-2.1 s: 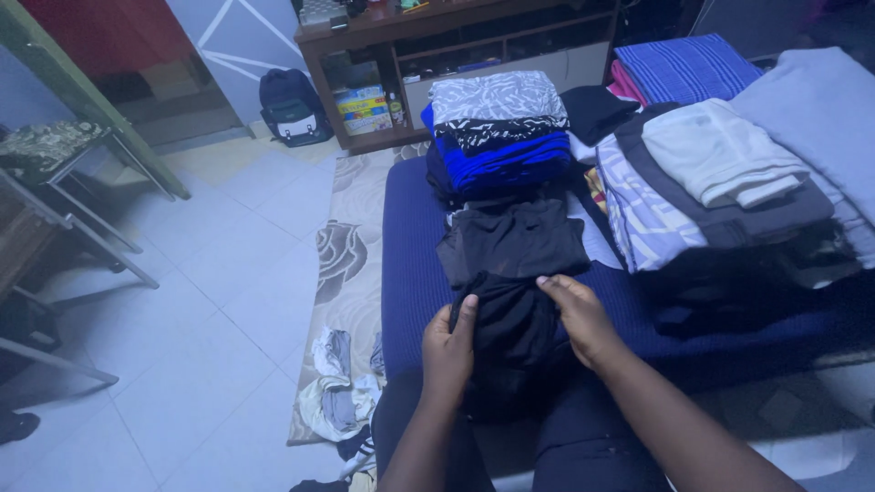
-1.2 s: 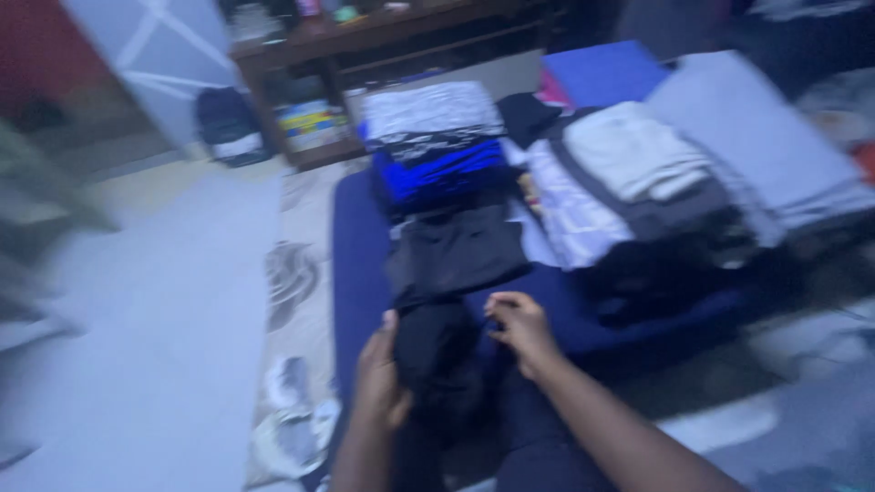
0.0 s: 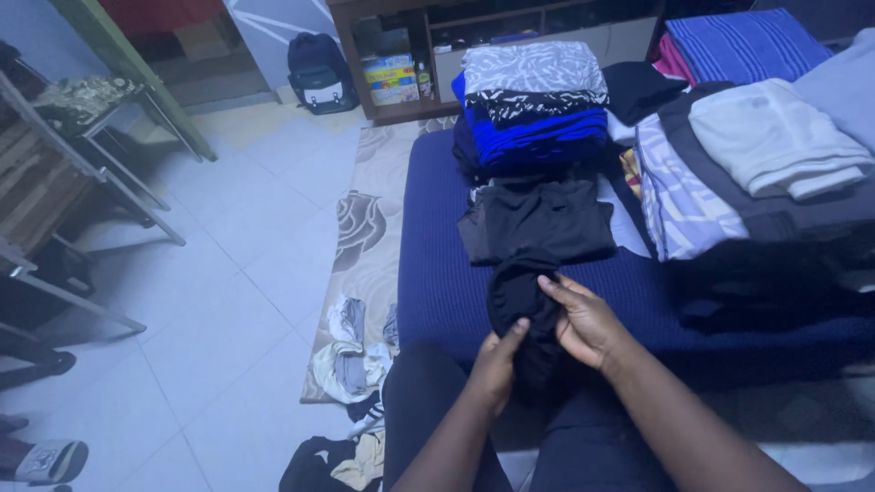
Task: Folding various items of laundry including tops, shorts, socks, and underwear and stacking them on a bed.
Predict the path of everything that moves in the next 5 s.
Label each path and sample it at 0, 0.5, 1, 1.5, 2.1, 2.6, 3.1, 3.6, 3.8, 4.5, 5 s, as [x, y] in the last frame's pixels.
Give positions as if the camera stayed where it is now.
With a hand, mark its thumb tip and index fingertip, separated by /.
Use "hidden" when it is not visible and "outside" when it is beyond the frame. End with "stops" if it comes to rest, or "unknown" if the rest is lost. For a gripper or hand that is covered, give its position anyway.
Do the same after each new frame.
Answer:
small black garment: [526, 314] [492, 293] [494, 265] [479, 269] [489, 289] [473, 288] [474, 295] [470, 316] [472, 310] [502, 341] [491, 356]
left hand: [523, 322]/[535, 313] [498, 303]/[488, 279] [509, 279]/[498, 261] [492, 283]/[481, 259] [470, 278]/[474, 265] [470, 320]/[454, 270] [473, 319]/[461, 274] [455, 319]/[450, 303] [444, 308]/[455, 294] [480, 328]/[458, 326] [458, 339]/[469, 335]
right hand: [546, 282]/[533, 275] [539, 325]/[523, 301] [533, 344]/[525, 317] [532, 303]/[521, 303] [505, 355]/[505, 346] [527, 321]/[516, 318] [510, 340]/[499, 326] [509, 356]/[512, 345] [517, 331]/[524, 321] [511, 353]/[503, 332] [516, 353]/[511, 341]

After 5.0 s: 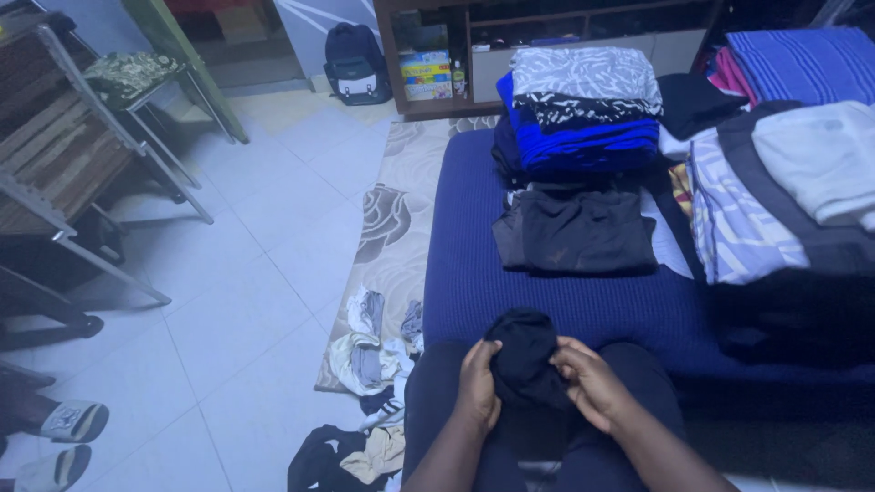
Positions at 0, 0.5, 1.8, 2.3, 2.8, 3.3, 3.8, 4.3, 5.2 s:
small black garment: [526, 361] [535, 371] [550, 272] [558, 278] [555, 283] [555, 283] [555, 283] [553, 285] [577, 306]
left hand: [495, 342]/[507, 338] [496, 336]/[505, 333] [512, 285]/[487, 256] [520, 291]/[492, 262] [521, 291]/[492, 264] [527, 294]/[509, 278] [528, 308]/[519, 299] [530, 317]/[525, 314] [526, 344]/[503, 301]
right hand: [555, 361]/[549, 348] [539, 365]/[530, 348] [557, 276]/[593, 244] [562, 281]/[594, 249] [563, 280]/[596, 250] [631, 265]/[616, 263] [592, 304]/[598, 285] [553, 290]/[570, 277] [595, 301]/[579, 292]

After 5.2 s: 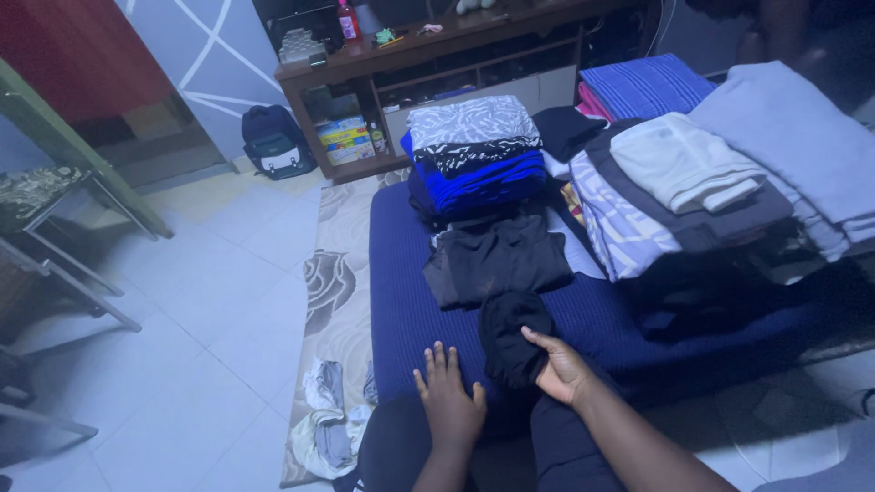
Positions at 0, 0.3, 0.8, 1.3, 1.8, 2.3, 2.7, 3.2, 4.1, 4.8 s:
small black garment: [514, 336] [513, 342] [509, 345] [515, 347] [512, 359] [523, 310] [519, 227] [512, 223] [540, 214] [465, 102]
left hand: [476, 385]/[446, 348] [487, 388]/[449, 349] [485, 404]/[452, 345] [457, 345]/[452, 325] [460, 358]/[446, 320] [458, 355]/[447, 316] [455, 354]/[444, 317] [447, 363]/[442, 319] [458, 357]/[446, 321] [457, 349]/[447, 319]
right hand: [527, 329]/[513, 323] [524, 330]/[511, 327] [517, 334]/[507, 327] [523, 335]/[511, 332] [527, 341]/[513, 339] [541, 294]/[520, 296] [529, 214]/[516, 203] [520, 210]/[509, 196] [555, 183]/[538, 185] [476, 69]/[456, 76]

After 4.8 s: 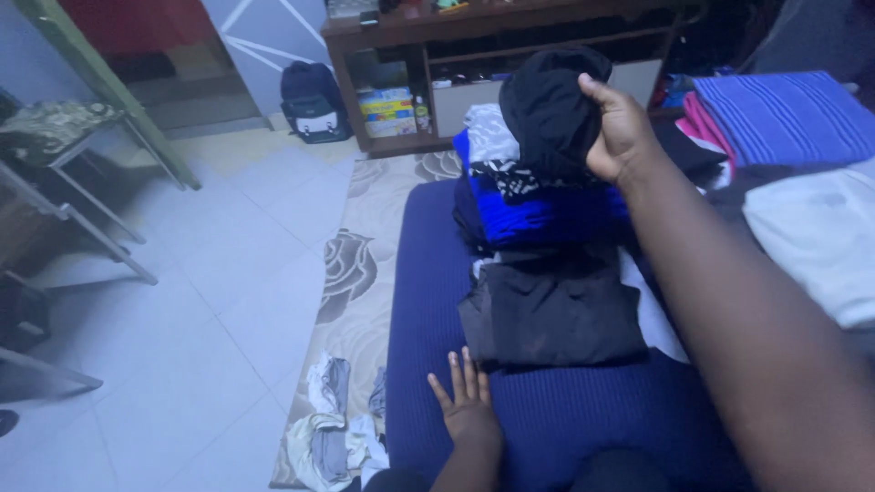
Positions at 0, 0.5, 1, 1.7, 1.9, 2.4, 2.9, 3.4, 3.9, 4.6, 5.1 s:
small black garment: [554, 112] [522, 125] [579, 213] stops
pink underwear: hidden hidden hidden hidden hidden outside outside outside outside [403, 370] [490, 477]
left hand: [484, 406]/[479, 365] [492, 410]/[481, 364] [487, 404]/[479, 366] [485, 465]/[468, 384] [415, 418]/[405, 407] outside outside outside outside outside outside
right hand: [582, 74]/[550, 79] [497, 135]/[537, 90] [477, 344]/[473, 305] [463, 382]/[454, 358] [454, 390]/[444, 361] [441, 417]/[430, 369] [415, 399]/[423, 357] [411, 399]/[422, 358] [422, 392]/[430, 357] [426, 414]/[429, 359] outside

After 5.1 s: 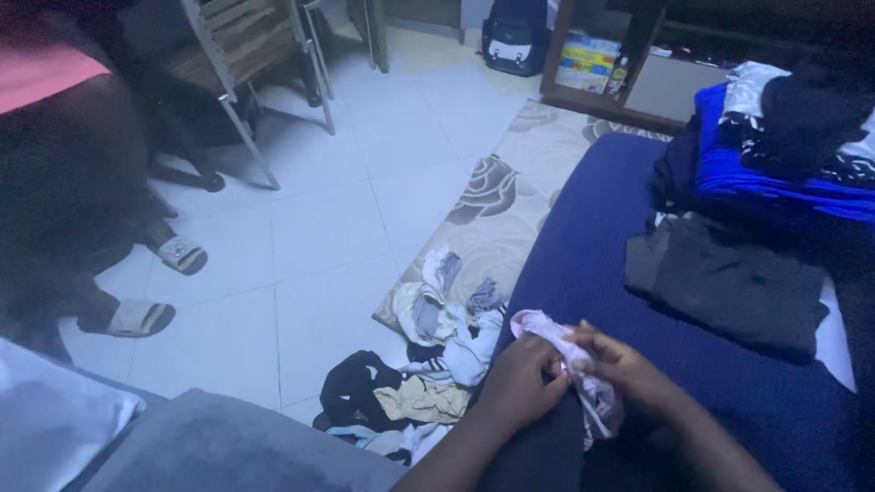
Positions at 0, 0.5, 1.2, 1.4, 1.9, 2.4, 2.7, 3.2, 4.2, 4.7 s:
pink underwear: [574, 366] [606, 361] [573, 389] [585, 397] [579, 355] [582, 321] [593, 314] [622, 300] [614, 316] [620, 307]
left hand: [569, 377]/[554, 365] [517, 381]/[510, 375] [531, 375]/[551, 345] [578, 415]/[578, 350] [557, 321]/[575, 336] [511, 309]/[513, 297] [537, 326]/[527, 294] [553, 318]/[529, 288] [609, 327]/[582, 305] [604, 329]/[570, 283]
right hand: [581, 359]/[564, 339] [703, 334]/[692, 337] [648, 423]/[625, 389] [605, 427]/[594, 382] [596, 327]/[576, 328] [709, 289]/[675, 279] [759, 293]/[726, 273] [728, 301]/[720, 293] [641, 355]/[646, 354] [625, 368]/[627, 372]

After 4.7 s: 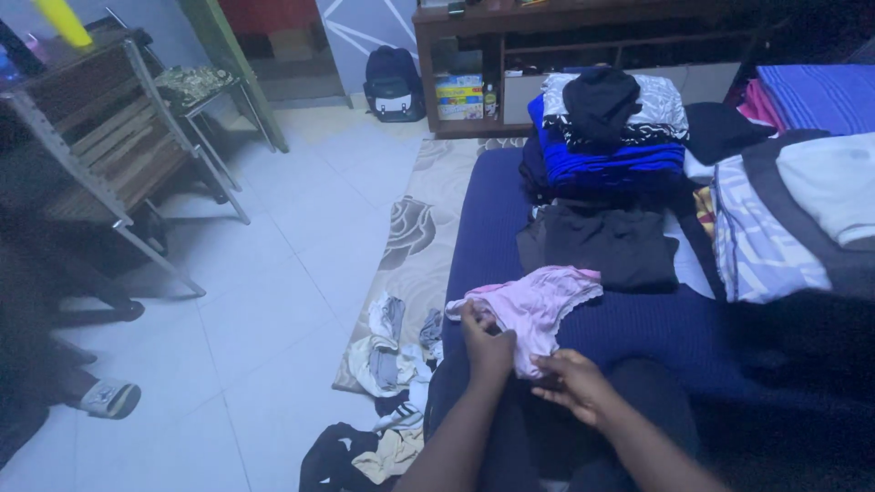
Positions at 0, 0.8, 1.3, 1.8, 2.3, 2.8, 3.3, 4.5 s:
pink underwear: [533, 309] [572, 340] [550, 312] [555, 319] [570, 317] [581, 333] [586, 327] [571, 307]
left hand: [510, 334]/[472, 302] [493, 374]/[487, 352] [481, 279]/[475, 270] [513, 320]/[501, 308] [560, 384]/[565, 368] [551, 370]/[541, 334] [552, 344]/[558, 330] [569, 366]/[568, 340]
right hand: [536, 361]/[540, 364] [657, 309]/[640, 285] [628, 280]/[619, 274] [627, 284]/[621, 278] [634, 289]/[625, 283] [615, 296]/[624, 287] [624, 301]/[620, 293] [597, 268]/[578, 262]

